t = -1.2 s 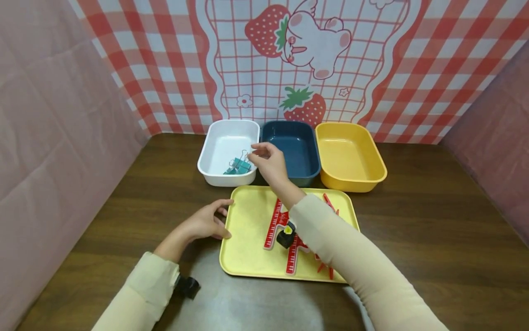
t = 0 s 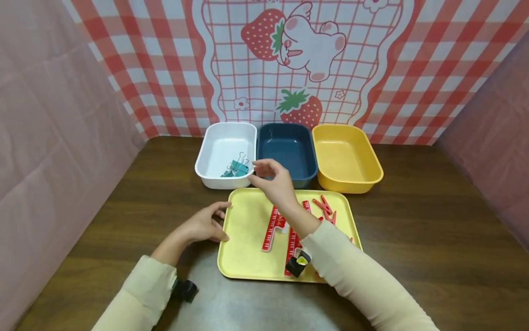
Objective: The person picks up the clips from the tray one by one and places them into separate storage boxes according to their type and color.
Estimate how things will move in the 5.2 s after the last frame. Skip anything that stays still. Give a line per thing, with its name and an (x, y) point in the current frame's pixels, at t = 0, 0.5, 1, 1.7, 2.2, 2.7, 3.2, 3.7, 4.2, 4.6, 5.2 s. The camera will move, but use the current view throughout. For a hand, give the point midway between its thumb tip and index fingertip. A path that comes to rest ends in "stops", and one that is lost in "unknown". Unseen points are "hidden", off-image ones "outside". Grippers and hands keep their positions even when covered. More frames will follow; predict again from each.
red and white bag clip: (271, 226) (271, 226) (271, 226) (271, 226) (271, 226) (270, 224) (267, 222) (270, 218) (273, 212) (273, 204) (278, 189)
right hand: (256, 170) (262, 179) (272, 187) (274, 203) (277, 216) (281, 225) (280, 223) (283, 219) (286, 213) (286, 207) (292, 194)

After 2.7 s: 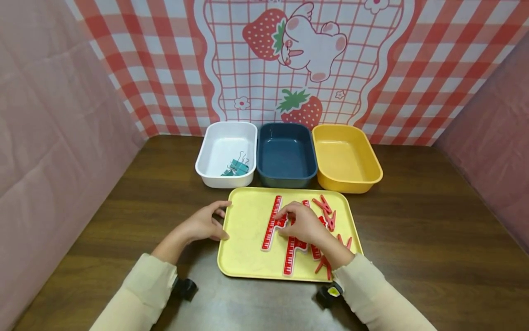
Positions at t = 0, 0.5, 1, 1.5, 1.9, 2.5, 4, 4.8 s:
red and white bag clip: (272, 222) (270, 221) (272, 216) (275, 210) (276, 203) (282, 188) (287, 169) (287, 161)
right hand: (281, 225) (280, 222) (283, 218) (286, 212) (287, 207) (292, 194) (295, 174) (293, 166)

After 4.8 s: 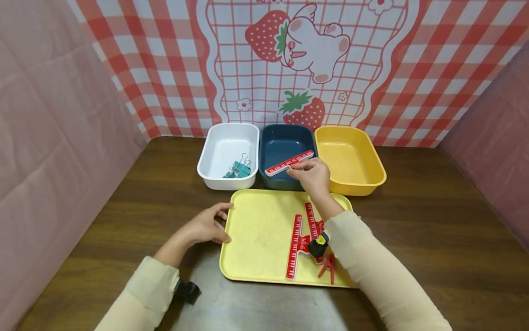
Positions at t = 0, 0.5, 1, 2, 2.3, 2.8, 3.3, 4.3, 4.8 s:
red and white bag clip: (289, 163) (290, 157) (288, 154) (285, 153) (285, 165) stops
right hand: (295, 168) (294, 162) (292, 158) (291, 152) (292, 148) (298, 145) (299, 146) (307, 155) (309, 165)

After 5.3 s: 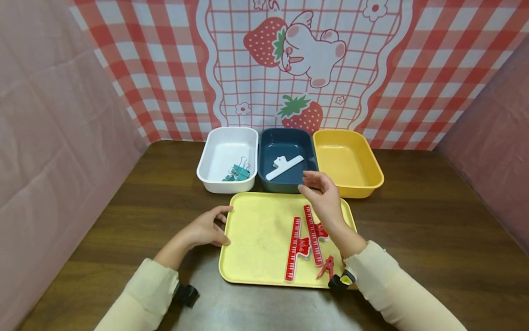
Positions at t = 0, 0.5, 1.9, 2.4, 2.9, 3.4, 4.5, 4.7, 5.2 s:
red and white bag clip: (293, 249) (293, 249) (293, 249) (293, 249) (292, 247) (289, 239) (291, 214) (292, 208) (293, 195)
right hand: (307, 179) (308, 191) (302, 229) (298, 243) (301, 245) (299, 242) (302, 217) (303, 211) (303, 198)

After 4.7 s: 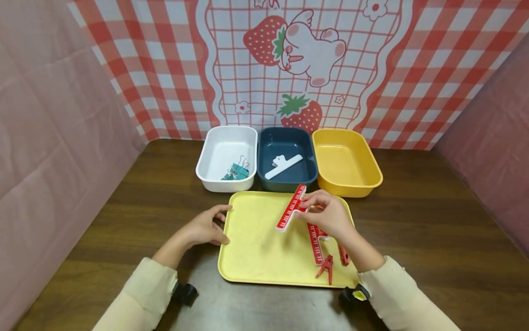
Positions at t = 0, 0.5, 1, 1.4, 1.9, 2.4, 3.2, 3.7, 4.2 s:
red and white bag clip: (291, 207) (292, 194) (292, 185) (291, 177) (290, 172) (291, 166) (286, 160) (284, 157) (289, 171)
right hand: (302, 210) (303, 197) (302, 188) (300, 181) (299, 176) (298, 169) (296, 161) (294, 156) (299, 148)

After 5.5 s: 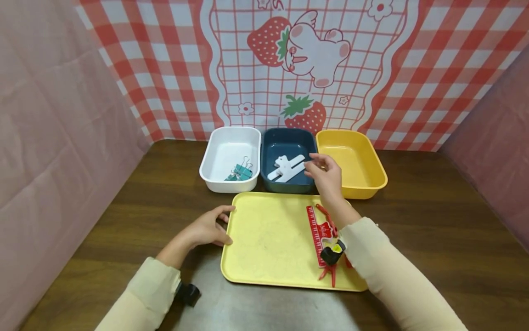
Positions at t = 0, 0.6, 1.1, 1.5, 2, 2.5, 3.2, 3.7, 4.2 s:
red and white bag clip: (316, 235) (316, 235) (316, 235) (316, 235) (316, 235) (316, 235) (317, 235) (317, 226) (313, 220)
right hand: (312, 159) (314, 172) (318, 181) (320, 191) (317, 208) (321, 224) (326, 231) (328, 225) (325, 219)

